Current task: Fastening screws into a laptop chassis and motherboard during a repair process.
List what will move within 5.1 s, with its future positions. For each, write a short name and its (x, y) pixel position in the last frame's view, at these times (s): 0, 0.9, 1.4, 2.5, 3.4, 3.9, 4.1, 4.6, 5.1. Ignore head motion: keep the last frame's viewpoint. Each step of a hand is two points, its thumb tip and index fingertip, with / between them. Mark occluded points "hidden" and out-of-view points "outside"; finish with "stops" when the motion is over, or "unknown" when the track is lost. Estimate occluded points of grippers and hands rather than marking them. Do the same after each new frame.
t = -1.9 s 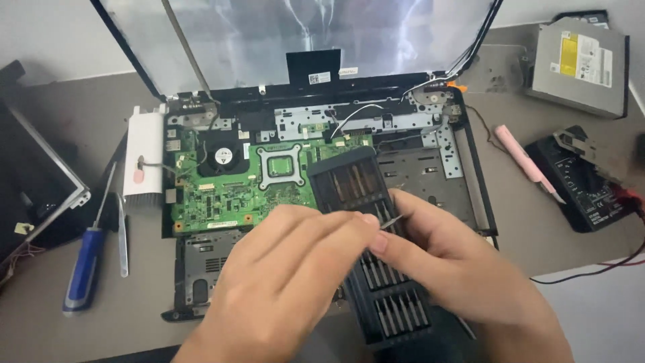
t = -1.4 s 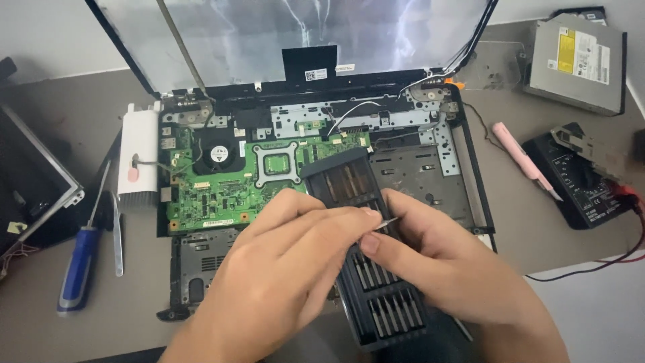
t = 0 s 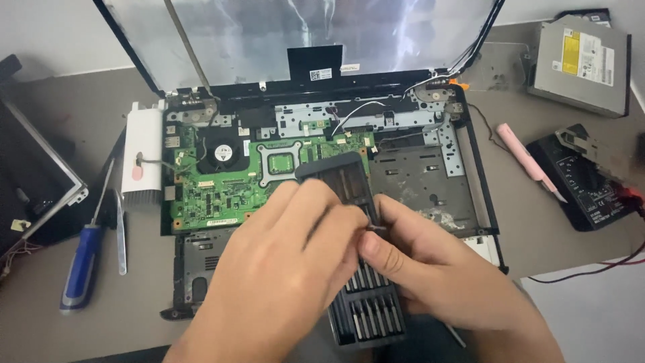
dark screwdriver bit case: (352, 248) (425, 205) (542, 144) (478, 164) (444, 175) (379, 209) (380, 208) (375, 215) (380, 216)
slim gray precision screwdriver: (447, 325) (486, 291) (522, 251) (517, 261) (509, 272) (466, 315) (468, 315) (474, 317) (480, 318)
small metal screwdriver bit: (375, 228) (366, 206) hidden hidden hidden hidden hidden hidden hidden
left hand: (354, 225)/(347, 228) (344, 212)/(357, 210) (461, 272)/(450, 276) (507, 298)/(510, 306) (472, 257)/(489, 254) (379, 190)/(385, 193) (392, 200)/(397, 194) (387, 203)/(386, 185) (386, 201)/(383, 179)
right hand: (362, 240)/(350, 246) (429, 182)/(403, 168) (573, 119)/(563, 135) (492, 141)/(464, 140) (461, 161)/(432, 157) (382, 230)/(366, 206) (383, 221)/(371, 207) (372, 235)/(379, 229) (385, 232)/(380, 221)

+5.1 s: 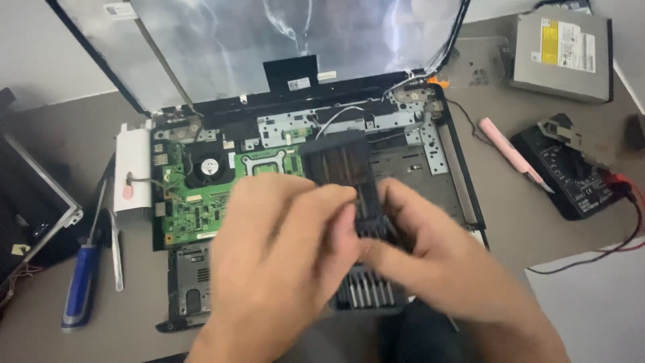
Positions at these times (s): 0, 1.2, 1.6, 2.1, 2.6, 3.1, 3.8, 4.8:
dark screwdriver bit case: (353, 224) (463, 138) (464, 141) (457, 141) (462, 141) (465, 142) (452, 166) (428, 178)
slim gray precision screwdriver: (451, 321) (513, 242) (518, 243) (511, 244) (520, 245) (525, 246) (525, 221) (520, 232)
left hand: (344, 212)/(342, 191) (436, 276)/(438, 268) (436, 279)/(445, 269) (450, 279)/(430, 284) (448, 280)/(445, 271) (441, 280)/(442, 274) (452, 275)/(426, 298) (382, 313)/(353, 317)
right hand: (357, 240)/(354, 228) (486, 154)/(487, 148) (488, 154)/(489, 148) (482, 154)/(481, 145) (488, 154)/(492, 148) (496, 155)/(494, 150) (478, 184)/(458, 176) (469, 184)/(465, 161)

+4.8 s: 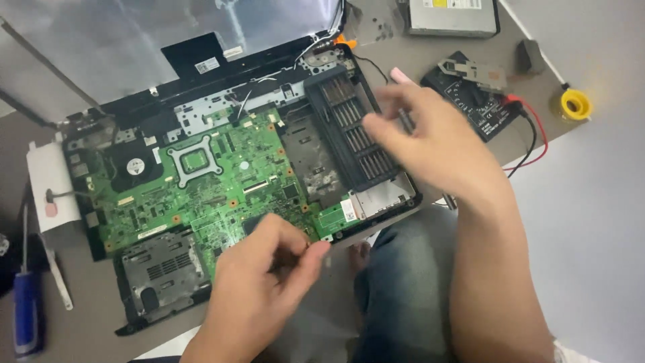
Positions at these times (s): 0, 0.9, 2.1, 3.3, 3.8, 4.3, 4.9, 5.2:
slim gray precision screwdriver: (423, 151) (373, 182) (454, 175) (430, 166) (431, 168) (431, 167) (437, 169) (452, 180)
left hand: (322, 250)/(296, 259) (324, 245)/(329, 238) (362, 217)/(352, 216) (348, 211)/(347, 212) (346, 212)/(347, 213) (345, 213)/(347, 213) (345, 215)/(347, 213) (359, 215)/(356, 214)
right hand: (370, 117)/(372, 101) (433, 107)/(412, 97) (453, 171)/(470, 163) (432, 156)/(447, 153) (433, 157)/(447, 156) (434, 154)/(449, 154) (439, 161)/(452, 156) (446, 182)/(468, 164)

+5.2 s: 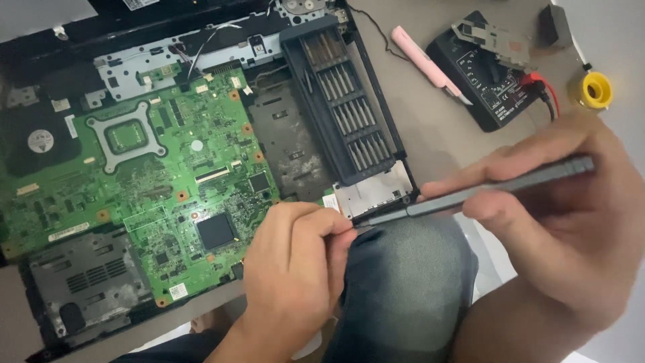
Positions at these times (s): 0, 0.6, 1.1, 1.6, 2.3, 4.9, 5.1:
slim gray precision screwdriver: (479, 193) (472, 186) (461, 187) (454, 191) (446, 200) (445, 221) (419, 225)
left hand: (344, 227)/(341, 223) (355, 219)/(346, 219) (351, 221)/(344, 220) (347, 218)/(344, 220) (336, 216)/(330, 221) (279, 269)/(287, 244) (273, 272)/(284, 260)
right hand: (469, 196)/(503, 172) (458, 188)/(490, 174) (451, 188)/(483, 173) (440, 198)/(474, 179) (431, 202)/(450, 179) (399, 265)/(434, 220) (384, 263)/(416, 218)

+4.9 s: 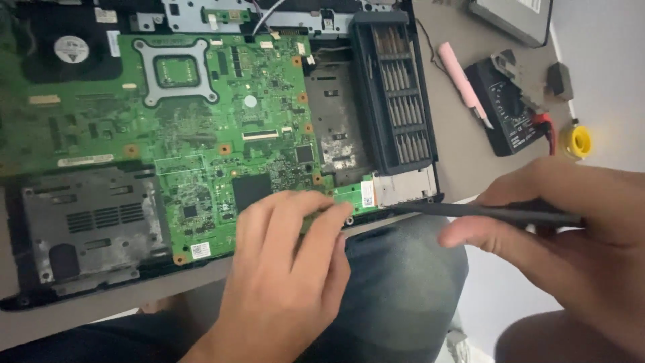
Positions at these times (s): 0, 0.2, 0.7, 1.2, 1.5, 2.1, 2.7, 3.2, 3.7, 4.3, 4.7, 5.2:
slim gray precision screwdriver: (499, 214) (484, 211) (490, 220) (495, 215) (494, 206) (483, 220) (472, 216) (478, 203) (478, 206) (477, 206) (471, 210) (458, 209)
left hand: (337, 234)/(349, 211) (330, 236)/(344, 226) (317, 235)/(337, 233) (316, 234)/(333, 232) (315, 237)/(333, 235) (316, 240)/(335, 236) (314, 237)/(332, 236) (314, 240)/(329, 239) (315, 242)/(329, 237) (362, 268)/(363, 249) (419, 362)/(391, 334) (411, 358)/(379, 343)
right hand: (447, 249)/(483, 213) (441, 243)/(478, 206) (457, 242)/(480, 213) (456, 229)/(525, 238) (452, 226)/(499, 209) (462, 235)/(474, 216) (460, 236)/(450, 216) (459, 225)/(452, 204) (449, 224)/(492, 210) (452, 231)/(465, 191) (455, 232)/(481, 218) (443, 222)/(477, 215)

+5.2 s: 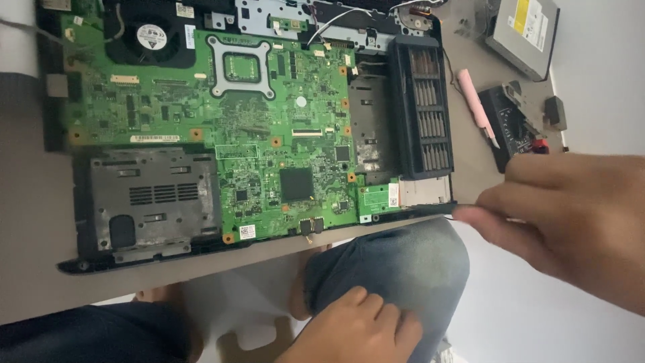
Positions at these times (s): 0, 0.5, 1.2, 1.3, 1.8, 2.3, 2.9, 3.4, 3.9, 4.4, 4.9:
slim gray precision screwdriver: (482, 210) (478, 211) (468, 208) (468, 208) (480, 211) (467, 210) (464, 212) (464, 213) (470, 208) (461, 209) (461, 210)
left hand: (426, 346)/(394, 332) (411, 337)/(384, 333) (411, 348)/(375, 345) (411, 346)/(377, 340) (405, 352)/(376, 344) (397, 343)/(374, 342) (384, 330)/(376, 342) (387, 342)/(375, 346) (385, 344)/(375, 342) (380, 340)/(372, 346) (377, 337)/(370, 346)
right hand: (469, 220)/(498, 216) (480, 219)/(513, 218) (501, 192)/(484, 202) (501, 197)/(488, 209) (451, 230)/(478, 193) (470, 216)/(489, 209) (485, 217)/(471, 209) (493, 201)/(478, 206) (458, 234)/(472, 201) (454, 204)/(518, 229) (457, 219)/(502, 226)

